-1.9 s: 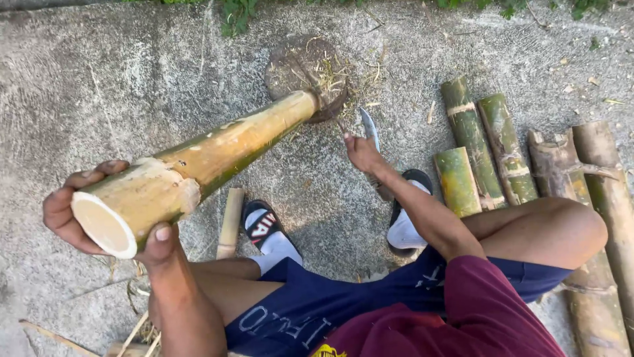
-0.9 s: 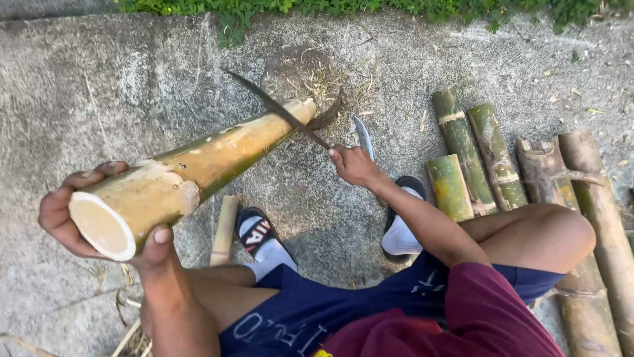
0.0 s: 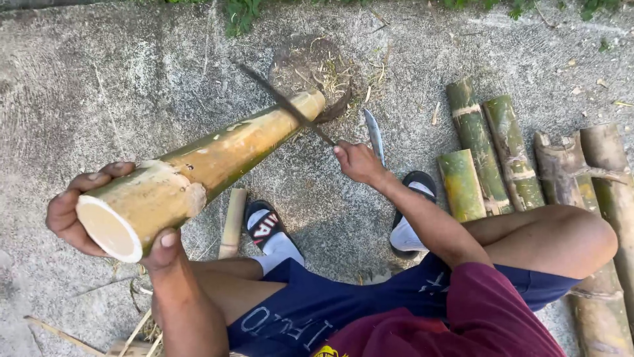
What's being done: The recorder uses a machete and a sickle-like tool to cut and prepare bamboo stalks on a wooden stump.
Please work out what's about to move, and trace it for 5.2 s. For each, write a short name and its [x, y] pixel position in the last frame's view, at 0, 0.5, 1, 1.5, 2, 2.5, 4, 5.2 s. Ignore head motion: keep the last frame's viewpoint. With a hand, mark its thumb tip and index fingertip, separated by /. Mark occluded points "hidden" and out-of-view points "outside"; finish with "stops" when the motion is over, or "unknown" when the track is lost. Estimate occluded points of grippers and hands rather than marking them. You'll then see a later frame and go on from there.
thick partly shaved bamboo tube: [203, 170] [186, 157] [175, 153] [153, 138] [162, 119] [164, 122] [192, 141] [184, 151]
long dark machete: [307, 123] [341, 122] [333, 143] [333, 143] [333, 143] [333, 143] [312, 116] [293, 119]
left hand: [168, 230]/[66, 198] [149, 193]/[25, 188] [142, 175]/[44, 174] [119, 148]/[60, 142] [134, 131]/[71, 127] [110, 138]/[53, 144] [178, 158]/[115, 152] [159, 173]/[103, 169]
right hand: [338, 143]/[342, 153] [350, 146]/[354, 152] [393, 126]/[399, 107] [395, 138]/[398, 123] [423, 158]/[426, 147] [392, 139]/[394, 126] [333, 140]/[333, 155] [319, 141]/[327, 154]

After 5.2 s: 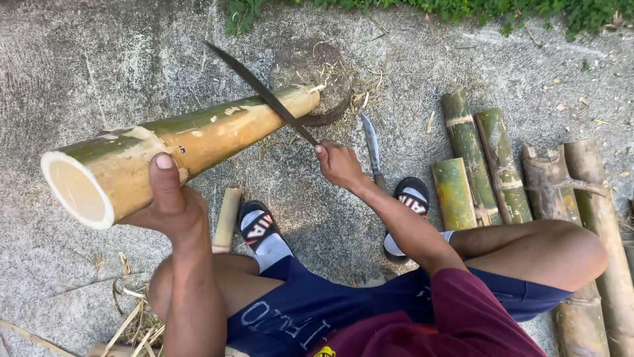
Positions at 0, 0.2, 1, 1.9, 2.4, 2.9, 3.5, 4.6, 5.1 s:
thick partly shaved bamboo tube: [188, 143] [189, 146] [184, 140] [186, 140] [197, 149] [193, 146] [195, 149] [199, 153] [197, 159]
long dark machete: [291, 121] [319, 118] [308, 118] [323, 118] [300, 130] [326, 121] [330, 121] [309, 132] [293, 126]
left hand: [163, 163]/[102, 156] [168, 162]/[90, 160] [152, 161]/[80, 167] [159, 158]/[81, 168] [177, 181]/[92, 157] [177, 170]/[95, 151] [175, 174]/[96, 160] [184, 181]/[111, 160] [186, 187]/[105, 159]
right hand: [318, 143]/[324, 157] [332, 135]/[335, 145] [321, 139]/[326, 153] [334, 142]/[335, 148] [324, 150]/[329, 157] [335, 142]/[337, 156] [340, 136]/[344, 152] [332, 145]/[333, 163] [326, 150]/[328, 163]

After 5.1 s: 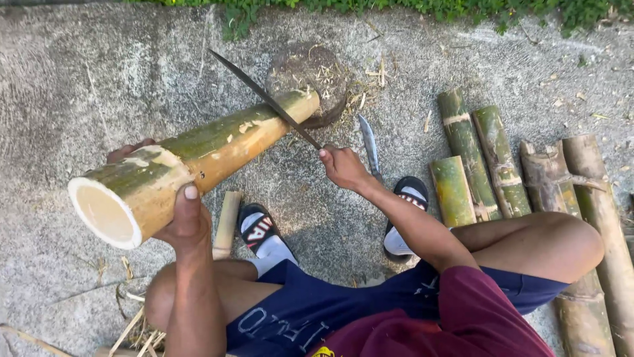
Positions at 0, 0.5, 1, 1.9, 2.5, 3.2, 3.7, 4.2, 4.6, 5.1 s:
long dark machete: [292, 123] [297, 127] [301, 127] [303, 124] [334, 123] [334, 122] [323, 123] [313, 123] [322, 119] [315, 120]
left hand: [185, 187]/[104, 160] [193, 185]/[119, 153] [186, 187]/[108, 159] [188, 191]/[111, 159] [188, 188]/[106, 155] [200, 199]/[101, 171] [203, 197]/[107, 167] [209, 200]/[104, 166] [205, 197]/[101, 163] [201, 197]/[103, 164]
right hand: [325, 147]/[327, 160] [326, 148]/[331, 157] [326, 147]/[332, 155] [331, 143]/[335, 155] [345, 140]/[343, 157] [346, 140]/[352, 159] [336, 141]/[340, 153] [332, 142]/[340, 159] [335, 139]/[339, 152] [337, 134]/[339, 152]

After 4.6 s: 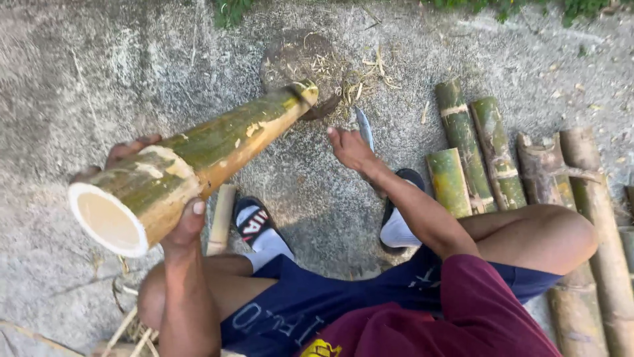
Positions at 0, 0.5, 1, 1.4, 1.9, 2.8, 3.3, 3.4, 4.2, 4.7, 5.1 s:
thick partly shaved bamboo tube: [195, 158] [191, 158] [196, 156] [194, 155] [184, 156] [187, 148] [187, 151] [189, 149] [184, 147] stops
long dark machete: [317, 111] [310, 112] [309, 118] [321, 112] [333, 116] [278, 122] [295, 117] [305, 110] [317, 110] [325, 112] [300, 111]
left hand: [197, 199]/[85, 166] [193, 200]/[88, 167] [193, 202]/[90, 169] [196, 193]/[88, 161] [171, 192]/[99, 167] [159, 178]/[77, 166] [161, 179]/[83, 165] [165, 179]/[83, 169] [156, 175]/[73, 165] [153, 173]/[82, 168] [147, 172]/[81, 173]
right hand: [330, 132]/[335, 145] [332, 126]/[335, 145] [332, 135]/[332, 152] [335, 132]/[340, 157] [341, 128]/[341, 150] [309, 146]/[315, 156] [312, 144]/[313, 152] [317, 135]/[317, 145] [326, 130]/[327, 146] [334, 124]/[336, 149] [312, 132]/[316, 152]

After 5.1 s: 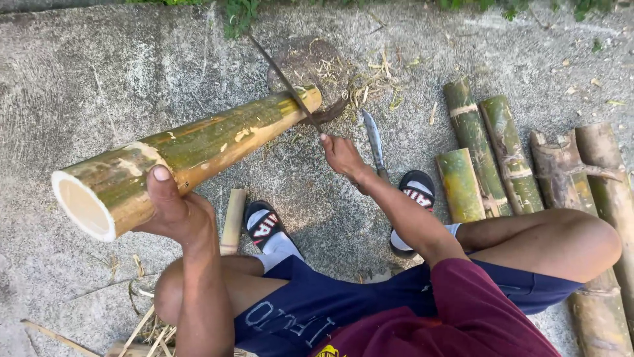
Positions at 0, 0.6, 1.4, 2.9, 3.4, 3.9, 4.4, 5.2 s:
long dark machete: [308, 114] [308, 119] [333, 119] [305, 122] [307, 117] [298, 119] [324, 117] [297, 123]
left hand: [159, 172]/[101, 174] [161, 174]/[107, 172] [169, 175]/[107, 173] [169, 187]/[102, 169] [178, 186]/[103, 173] [170, 182]/[105, 173] [169, 182]/[100, 173] [174, 190]/[103, 169]
right hand: [320, 134]/[325, 154] [328, 133]/[335, 154] [342, 132]/[344, 153] [324, 143]/[331, 157] [328, 134]/[338, 158] [326, 143]/[334, 151] [334, 135]/[343, 153] [327, 141]/[329, 153]

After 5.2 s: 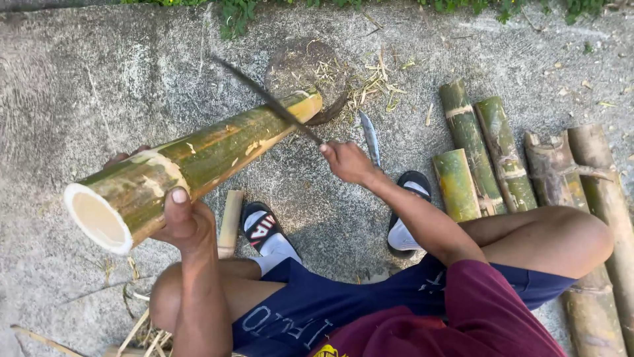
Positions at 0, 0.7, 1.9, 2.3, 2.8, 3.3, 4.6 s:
long dark machete: [296, 123] [338, 118] [302, 117] [294, 121] [311, 111] [315, 113] [283, 121]
left hand: [175, 191]/[101, 169] [179, 187]/[104, 174] [171, 197]/[91, 171] [170, 197]/[94, 174] [158, 192]/[80, 170] [163, 187]/[78, 174] [155, 189]/[86, 172]
right hand: [326, 141]/[327, 153] [347, 129]/[353, 147] [318, 138]/[323, 158] [315, 140]/[317, 152] [322, 134]/[325, 152] [325, 128]/[324, 142] [309, 144]/[314, 156]

